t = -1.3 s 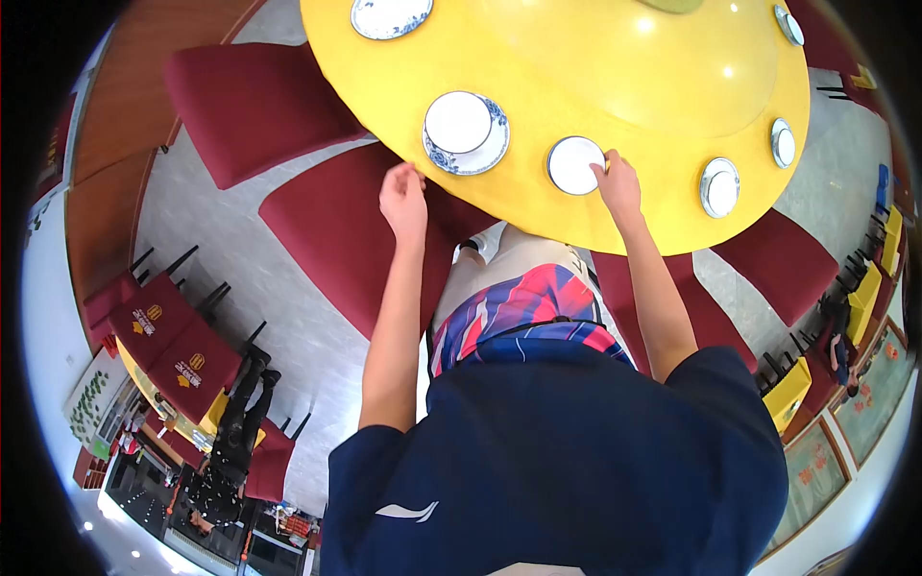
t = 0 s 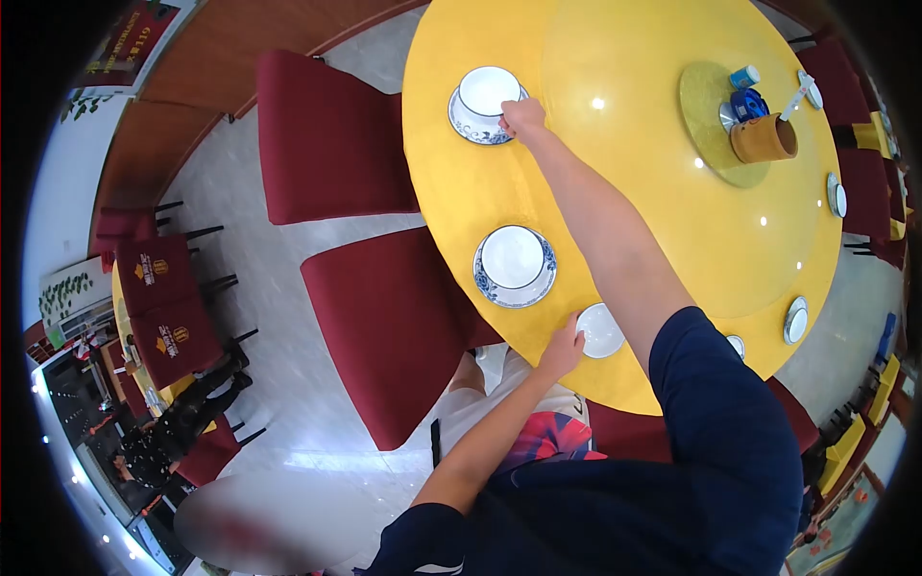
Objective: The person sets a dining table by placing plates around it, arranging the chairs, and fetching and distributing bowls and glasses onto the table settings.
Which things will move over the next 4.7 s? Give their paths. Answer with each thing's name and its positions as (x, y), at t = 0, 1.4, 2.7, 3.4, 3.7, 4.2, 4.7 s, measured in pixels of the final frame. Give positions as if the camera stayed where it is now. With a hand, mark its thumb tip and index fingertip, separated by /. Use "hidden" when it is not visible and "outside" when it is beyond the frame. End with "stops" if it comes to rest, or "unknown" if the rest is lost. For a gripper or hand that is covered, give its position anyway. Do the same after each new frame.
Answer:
white bowl with dark rim: (599, 331) (455, 522) (721, 550) (829, 451) (859, 388) (866, 222) (839, 199)
white bowl with dark rim: hidden hidden hidden hidden hidden (852, 348) (873, 306)
left hand: (581, 332)/(578, 312) (442, 515)/(457, 503) (726, 546)/(724, 543) (829, 450)/(826, 447) (856, 382)/(854, 375) (851, 357)/(847, 345) (874, 319)/(867, 311)
right hand: (504, 109)/(504, 119) (470, 535)/(477, 526) (724, 555)/(724, 550) (835, 448)/(835, 443) (867, 386)/(867, 380) (866, 234)/(866, 224) (842, 191)/(840, 181)

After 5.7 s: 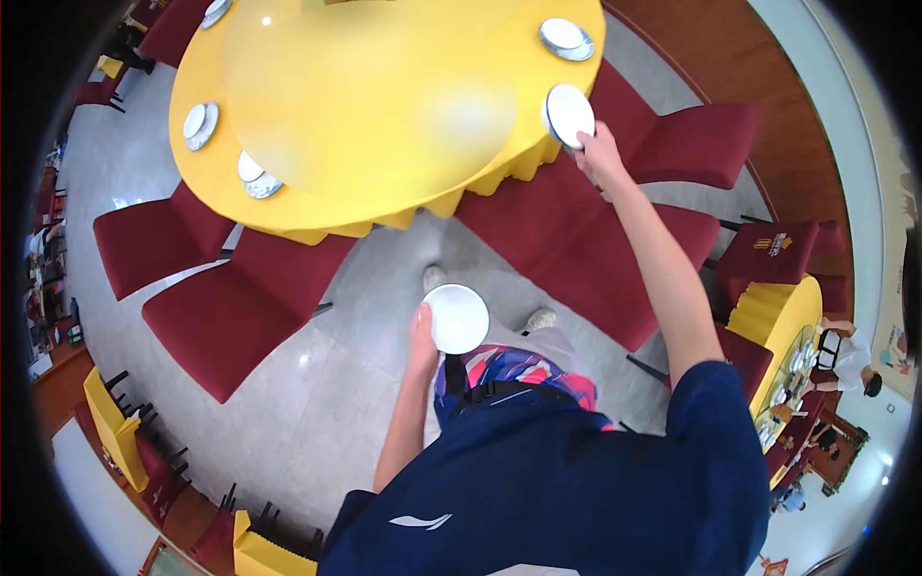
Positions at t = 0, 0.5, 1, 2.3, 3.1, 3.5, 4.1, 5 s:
white bowl with dark rim: (569, 115) (738, 261) (762, 251) outside outside outside stops
white bowl with dark rim: (455, 318) (673, 309) (752, 223) (721, 45) outside outside outside outside
left hand: (419, 303)/(441, 298) (669, 281)/(668, 282) (756, 201)/(752, 205) (723, 45)/(712, 41) outside outside outside outside
right hand: (579, 135)/(576, 128) (742, 269)/(740, 259) (763, 255)/(759, 250) outside outside outside outside outside

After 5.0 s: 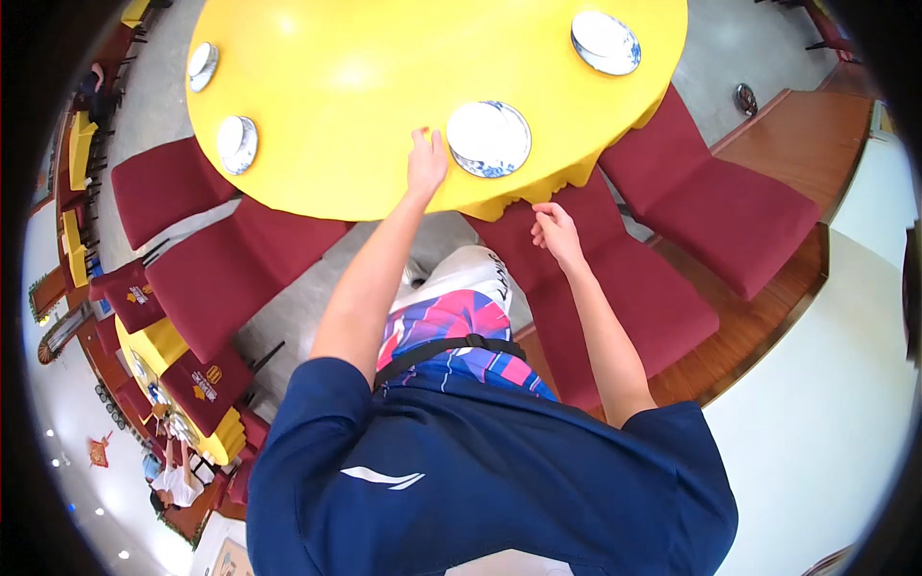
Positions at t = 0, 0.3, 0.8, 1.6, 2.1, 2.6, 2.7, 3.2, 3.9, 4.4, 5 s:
left hand: (435, 134)/(425, 133) (336, 263)/(351, 272) (289, 400)/(299, 401) (182, 362)/(186, 358) (104, 260)/(108, 260) (112, 206)/(115, 205) (111, 206)/(113, 204) (102, 117)/(103, 115) (114, 79)/(115, 79) (125, 46)/(126, 47) unknown
right hand: (539, 214)/(534, 210) (516, 243)/(500, 252) (288, 325)/(301, 332) (133, 283)/(137, 290) (112, 238)/(116, 242) (100, 165)/(101, 171) (97, 145)/(99, 149) (108, 78)/(107, 82) unknown

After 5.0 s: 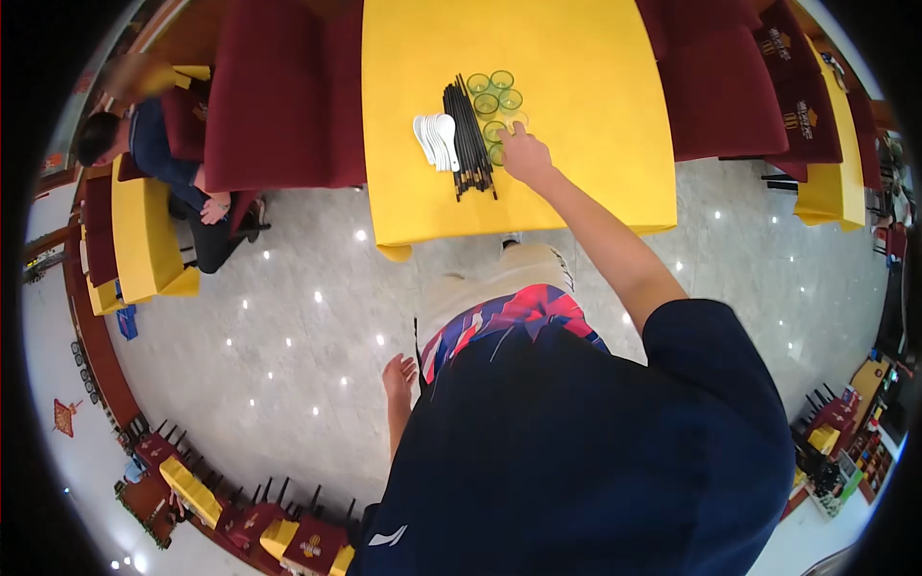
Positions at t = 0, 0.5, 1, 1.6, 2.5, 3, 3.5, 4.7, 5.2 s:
green-tinted drinking glass: hidden hidden hidden (549, 156) (569, 170) (583, 153) (611, 222) (575, 501) (611, 543)
clear drinking glass: (516, 122) (516, 122) (517, 124) (538, 136) (569, 156) (567, 140) (589, 205) (595, 492) (626, 534)
green-tinted drinking glass: (494, 132) (496, 135) (497, 136) (539, 137) (574, 151) (584, 134) (608, 192) (586, 501) (613, 542)
green-tinted drinking glass: (498, 153) (499, 156) (498, 158) (536, 158) (568, 181) (562, 162) (587, 236) (582, 489) (623, 533)
green-tinted drinking glass: (486, 105) (486, 105) (486, 105) (486, 105) (492, 114) (489, 123) (492, 228) (613, 422) (656, 497)
green-tinted drinking glass: (478, 85) (478, 85) (478, 85) (484, 86) (492, 87) (497, 103) (519, 195) (623, 436) (653, 504)
green-tinted drinking glass: (501, 81) (501, 81) (501, 81) (501, 81) (511, 82) (510, 105) (550, 208) (605, 441) (635, 507)
green-tinted drinking glass: (510, 99) (510, 99) (510, 99) (510, 99) (515, 103) (519, 132) (530, 236) (593, 434) (638, 504)
left hand: (396, 355)/(401, 352) (376, 276)/(383, 277) (384, 179)/(388, 177) (502, 94)/(522, 80) (497, 104)/(512, 103) (500, 116)/(509, 112) (511, 205)/(527, 209) (608, 464)/(598, 461) (649, 503)/(637, 501)
right hand: (509, 152)/(504, 133) (507, 149)/(503, 140) (505, 151)/(501, 141) (549, 158)/(538, 146) (576, 169)/(568, 156) (585, 147)/(575, 136) (608, 216)/(592, 201) (582, 502)/(586, 492) (620, 538)/(624, 530)

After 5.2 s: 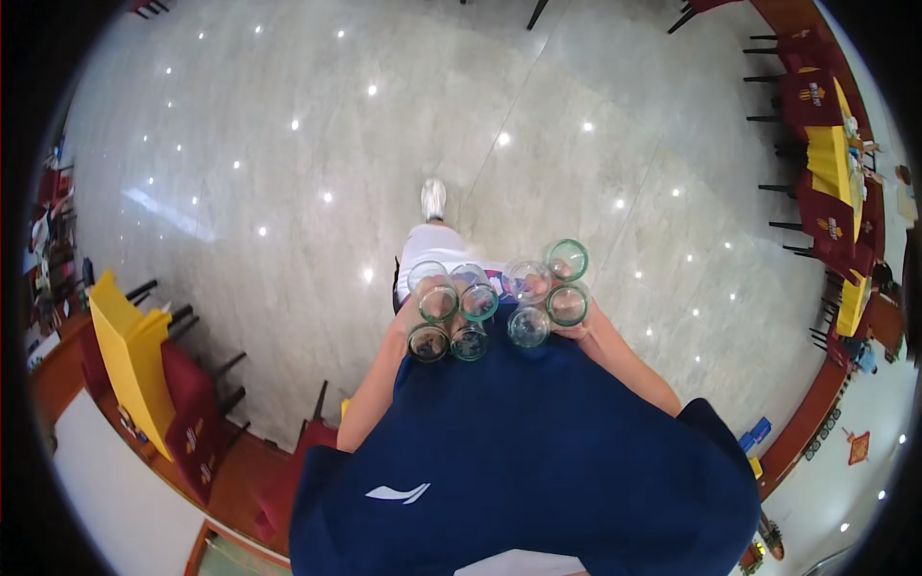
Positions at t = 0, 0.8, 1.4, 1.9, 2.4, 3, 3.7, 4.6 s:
green-tinted drinking glass: (568, 305) (702, 6) hidden hidden outside outside hidden outside
clear drinking glass: (527, 282) outside hidden hidden outside outside outside hidden
green-tinted drinking glass: (566, 261) outside hidden hidden outside stops
green-tinted drinking glass: (529, 327) outside hidden hidden outside stops
green-tinted drinking glass: (428, 343) outside hidden hidden outside outside hidden hidden
green-tinted drinking glass: (436, 300) outside hidden outside outside stops
green-tinted drinking glass: (477, 300) outside hidden hidden outside stops
green-tinted drinking glass: (468, 341) outside outside outside outside outside hidden outside
left hand: (445, 313)/(466, 301) outside unknown
right hand: (546, 293)/(525, 288) outside unknown

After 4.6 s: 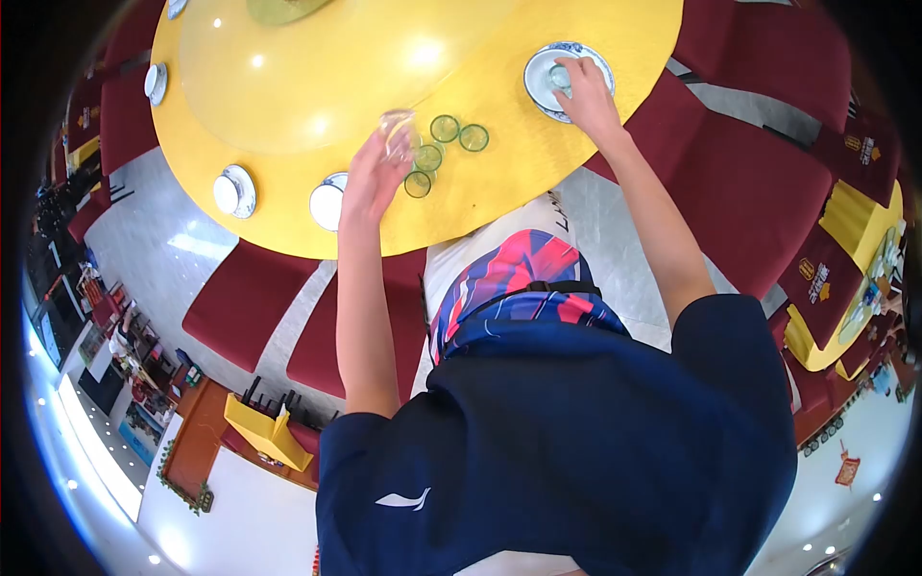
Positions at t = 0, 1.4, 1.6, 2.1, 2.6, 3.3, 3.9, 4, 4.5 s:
clear drinking glass: (398, 134) (331, 211) stops
green-tinted drinking glass: (418, 184) (406, 197) (387, 232) (265, 227) (219, 195) stops
green-tinted drinking glass: (389, 174) (389, 174) (389, 174) (389, 174) (387, 174) (351, 188) (457, 98) (542, 17) outside
left hand: (384, 135)/(398, 123) (330, 232)/(304, 225) (363, 258)/(365, 244) (267, 239)/(267, 233) (222, 196)/(209, 202) (222, 198)/(205, 204) (384, 186)/(365, 153) (396, 174)/(382, 142) (393, 161)/(378, 137)
right hand: (558, 91)/(559, 62) (403, 204)/(406, 167) (388, 235)/(405, 220) (357, 240)/(339, 216) (391, 188)/(381, 179) (360, 194)/(350, 178) (430, 109)/(463, 56) (520, 23)/outside outside

